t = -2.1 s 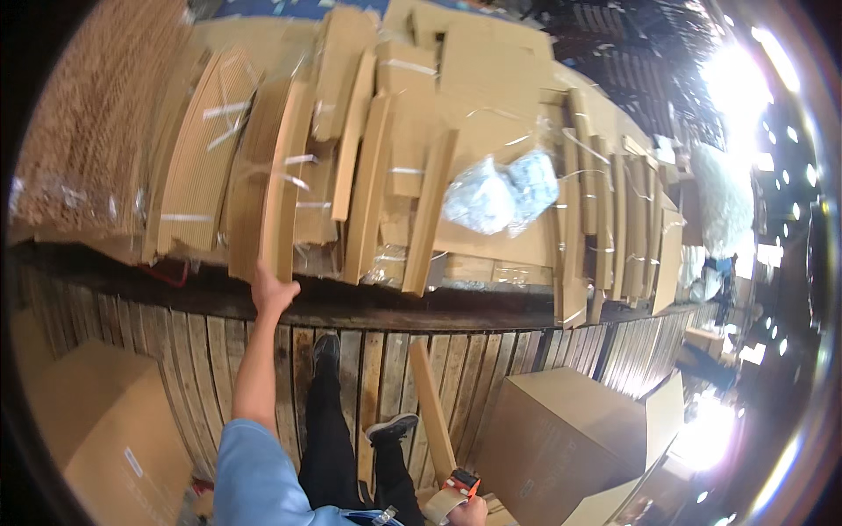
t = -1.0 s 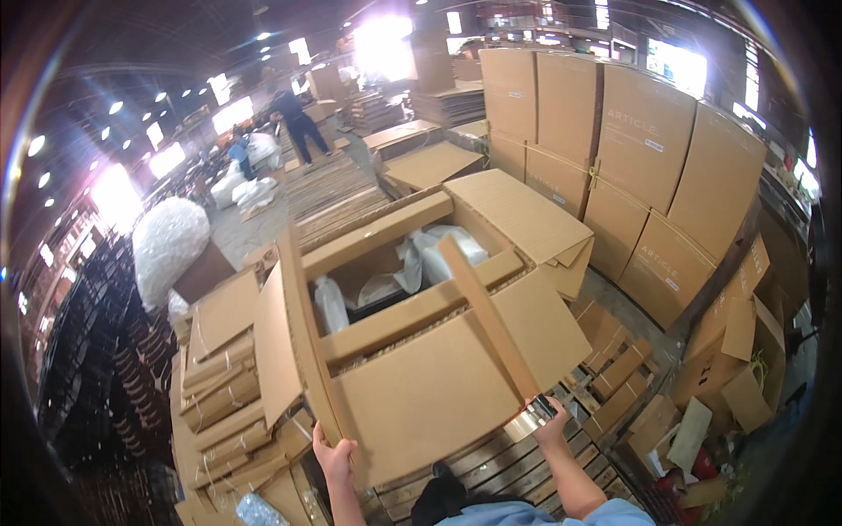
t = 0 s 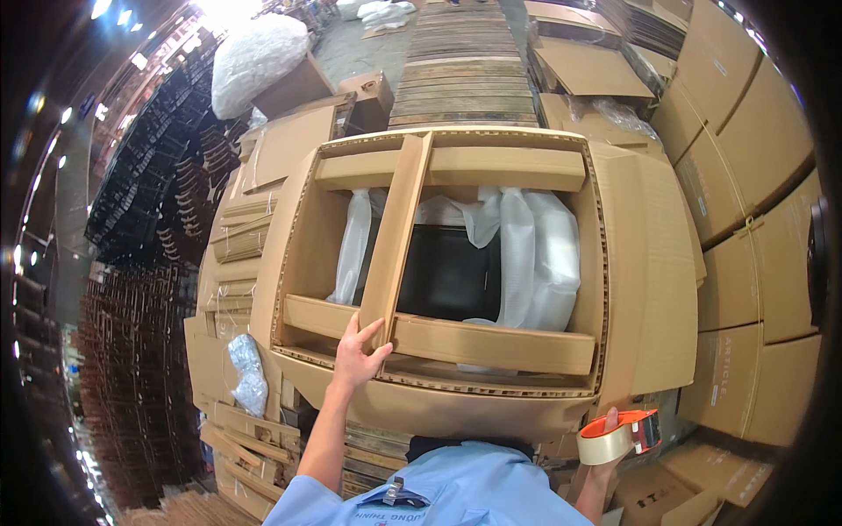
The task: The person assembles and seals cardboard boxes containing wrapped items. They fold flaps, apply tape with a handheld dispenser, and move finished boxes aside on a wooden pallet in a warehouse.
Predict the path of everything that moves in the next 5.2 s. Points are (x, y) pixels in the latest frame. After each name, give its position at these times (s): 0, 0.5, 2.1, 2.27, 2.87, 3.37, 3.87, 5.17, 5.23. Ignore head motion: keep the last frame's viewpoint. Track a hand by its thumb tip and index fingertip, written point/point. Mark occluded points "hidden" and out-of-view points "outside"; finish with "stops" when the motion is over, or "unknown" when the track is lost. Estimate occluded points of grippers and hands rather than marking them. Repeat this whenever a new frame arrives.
orange tape dispenser: (616, 437) (613, 420) (621, 429) (617, 428) (616, 426) (612, 432) (566, 424) (571, 441) (586, 434)
short cardboard corner strip: (391, 243) (359, 247) (322, 231) (321, 226) (301, 222) (304, 255) (304, 257) (304, 257) (309, 250)
long cardboard corner strip: (621, 296) (589, 289) (629, 287) (629, 299) (630, 306) (625, 316) (593, 333) (597, 323) (595, 318)
long cardboard corner strip: (621, 296) (589, 289) (629, 287) (629, 299) (630, 306) (625, 316) (593, 333) (597, 323) (595, 318)
left hand: (389, 346)/(380, 317) (325, 330)/(319, 313) (321, 267)/(309, 226) (323, 266)/(308, 225) (346, 224)/(337, 182) (313, 243)/(297, 203) (316, 210)/(297, 171) (311, 177)/(298, 155) (315, 180)/(303, 163)
right hand: (615, 411)/(612, 416) (607, 400)/(619, 402) (621, 405)/(635, 401) (623, 409)/(630, 406) (625, 410)/(624, 412) (616, 411)/(619, 416) (583, 416)/(591, 416) (595, 428)/(600, 426) (596, 427)/(602, 424)

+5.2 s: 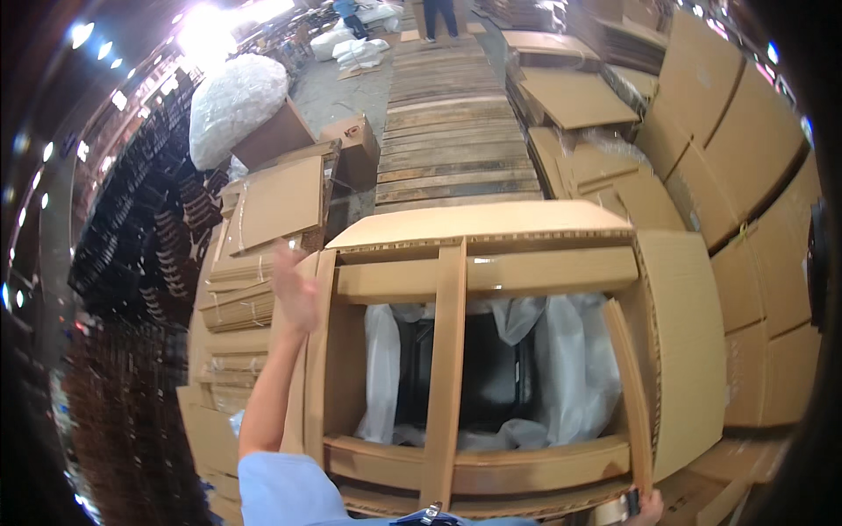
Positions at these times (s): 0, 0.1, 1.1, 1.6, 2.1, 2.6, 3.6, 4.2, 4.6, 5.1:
orange tape dispenser: (616, 508) (629, 501) (623, 505) (615, 503) (611, 508) (686, 510) outside outside outside (671, 523)
short cardboard corner strip: (318, 362) (325, 355) (322, 415) stops
short cardboard corner strip: (445, 375) (445, 375) (445, 375) (445, 375) (423, 396) (598, 405) (654, 407) stops
long cardboard corner strip: (634, 401) (634, 398) (640, 398) (632, 429) (617, 443) (693, 390) (642, 391) (470, 373) (495, 437) (493, 495)
long cardboard corner strip: (634, 401) (634, 398) (639, 399) (632, 430) (618, 445) (696, 393) (649, 396) (471, 373) (500, 434) (493, 446)
left hand: (323, 279)/(302, 249) (326, 280)/(308, 257) (315, 364)/(298, 348) (383, 356)/(379, 340) (449, 393)/(434, 383) (631, 389)/(628, 382) (674, 497)/(673, 467) outside (486, 498)/(496, 457) outside/(507, 513)
right hand: (636, 493)/(640, 490) (638, 494)/(642, 490) (636, 495)/(641, 493) (631, 502)/(633, 504) (624, 507)/(629, 507) (687, 494)/(684, 500) outside/(660, 525) outside outside (663, 509)/(663, 506)

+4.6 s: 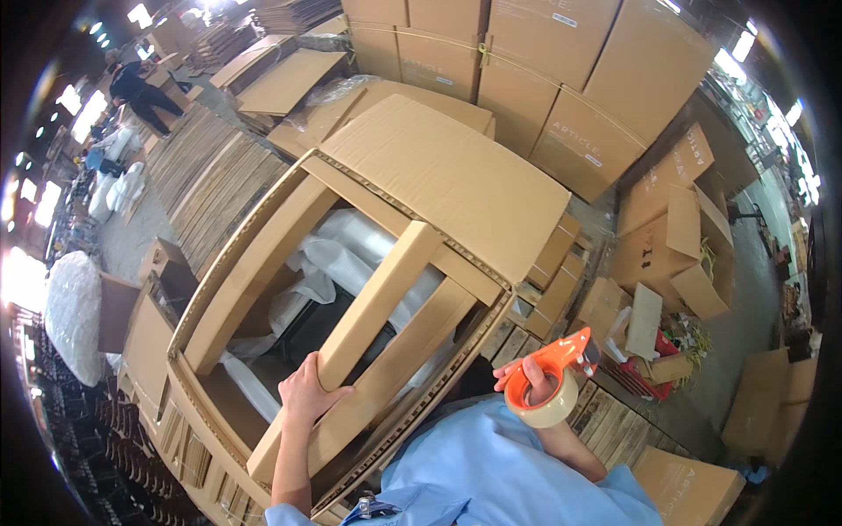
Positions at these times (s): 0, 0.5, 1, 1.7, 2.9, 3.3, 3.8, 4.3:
orange tape dispenser: (549, 380) (554, 263) (527, 274) (522, 298) (498, 333) (504, 331) stops
short cardboard corner strip: (395, 221) (395, 221) (395, 221) (395, 221) (395, 221) (395, 221) (421, 243) (425, 240)
long cardboard corner strip: (345, 350) (400, 392) (396, 408) (440, 423) stops
long cardboard corner strip: (345, 345) (353, 358) (353, 358) (353, 358) (260, 288) (270, 279) stops
left hand: (351, 393)/(316, 356) (396, 427)/(372, 389) (422, 421)/(388, 386) (282, 508)/(269, 524) (267, 290)/(264, 254) (363, 241)/(367, 246) (402, 225)/(399, 229) (300, 257)/(290, 216)
right hand: (528, 357)/(508, 370) (515, 262)/(520, 261) (504, 262)/(495, 269) (504, 286)/(501, 292) (484, 309)/(489, 304) (489, 311)/(493, 304) (501, 310)/(503, 302) (498, 309)/(499, 301)

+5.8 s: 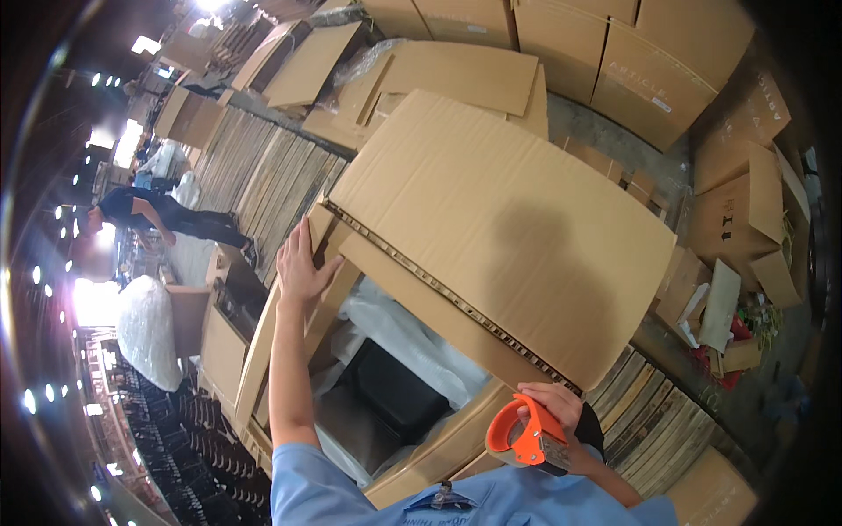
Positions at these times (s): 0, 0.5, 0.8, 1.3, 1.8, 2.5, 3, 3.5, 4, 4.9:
orange tape dispenser: (528, 434) (537, 432) (530, 429) (556, 419) (591, 394) (648, 324) (572, 333) (468, 500) (550, 503) outside
long cardboard corner strip: (279, 316) (278, 313) (279, 317) (298, 334) (298, 334) (298, 334) (298, 334) (298, 334) hidden hidden
left hand: (338, 258)/(303, 216) (299, 269)/(299, 222) (311, 237)/(292, 207) (297, 181)/(277, 172) (246, 248)/(223, 244) (247, 355)/(230, 357) (393, 454)/(383, 436) unknown
right hand: (517, 409)/(525, 393) (526, 402)/(537, 385) (522, 401)/(530, 386) (545, 388)/(551, 376) (579, 371)/(583, 357) (628, 320)/(624, 307) (544, 332)/(546, 318) (495, 505)/(482, 493) (556, 507)/(552, 492) outside

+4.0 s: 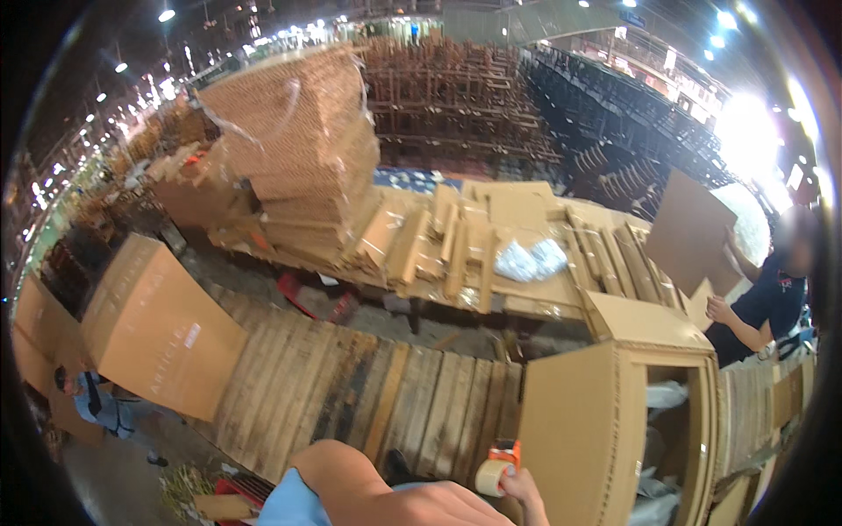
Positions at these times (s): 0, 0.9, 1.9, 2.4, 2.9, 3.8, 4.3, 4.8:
orange tape dispenser: (499, 469) (456, 316) (427, 308) (394, 383) (347, 432) (379, 442) stops
honeycomb cardboard sheet: (276, 68) (276, 68) (294, 63) hidden hidden outside stops
left hand: outside (315, 114)/(304, 110) (333, 54)/(331, 55) unknown
right hand: (496, 474)/(502, 479) (453, 314)/(455, 324) (421, 302)/(420, 310) (388, 377)/(380, 386) (347, 424)/(338, 423) (385, 441)/(380, 430) stops

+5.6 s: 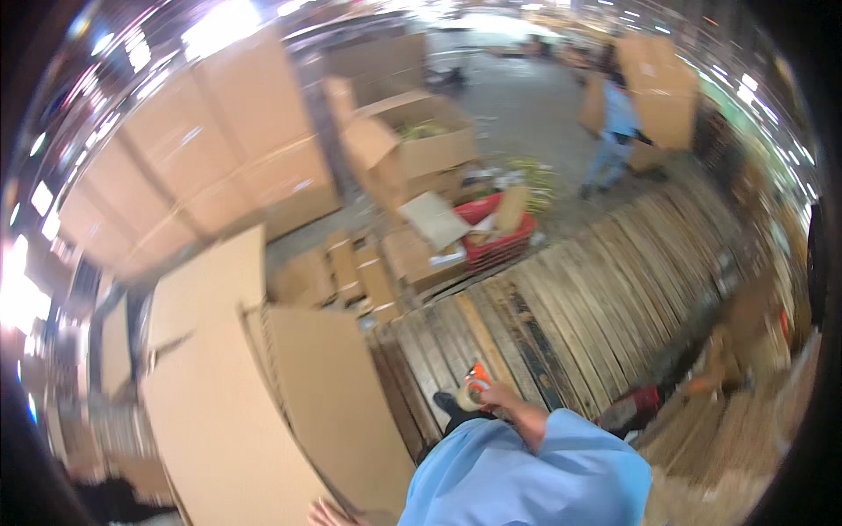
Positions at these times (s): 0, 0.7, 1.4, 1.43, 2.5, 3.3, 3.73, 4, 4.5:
orange tape dispenser: (475, 387) (477, 386) (477, 389) (476, 390) (488, 389) (480, 389) (515, 399) (530, 407) (520, 396)
honeycomb cardboard sheet: (224, 427) (240, 447) (232, 432) (231, 433) (239, 445) (226, 386) (224, 367) stops
left hand: (353, 508)/(324, 501) outside/(330, 523) (338, 525)/(312, 518) (337, 525)/(310, 517) (312, 454)/(292, 439) (291, 434)/(270, 417) (250, 410)/(229, 407) (255, 407)/(233, 403) (254, 404)/(235, 403)
right hand: (480, 396)/(484, 399) (481, 393)/(489, 391) (482, 399)/(488, 398) (482, 399)/(488, 398) (493, 396)/(501, 397) (482, 396)/(489, 401) (510, 404)/(514, 406) (522, 411)/(523, 409) (511, 403)/(514, 404)

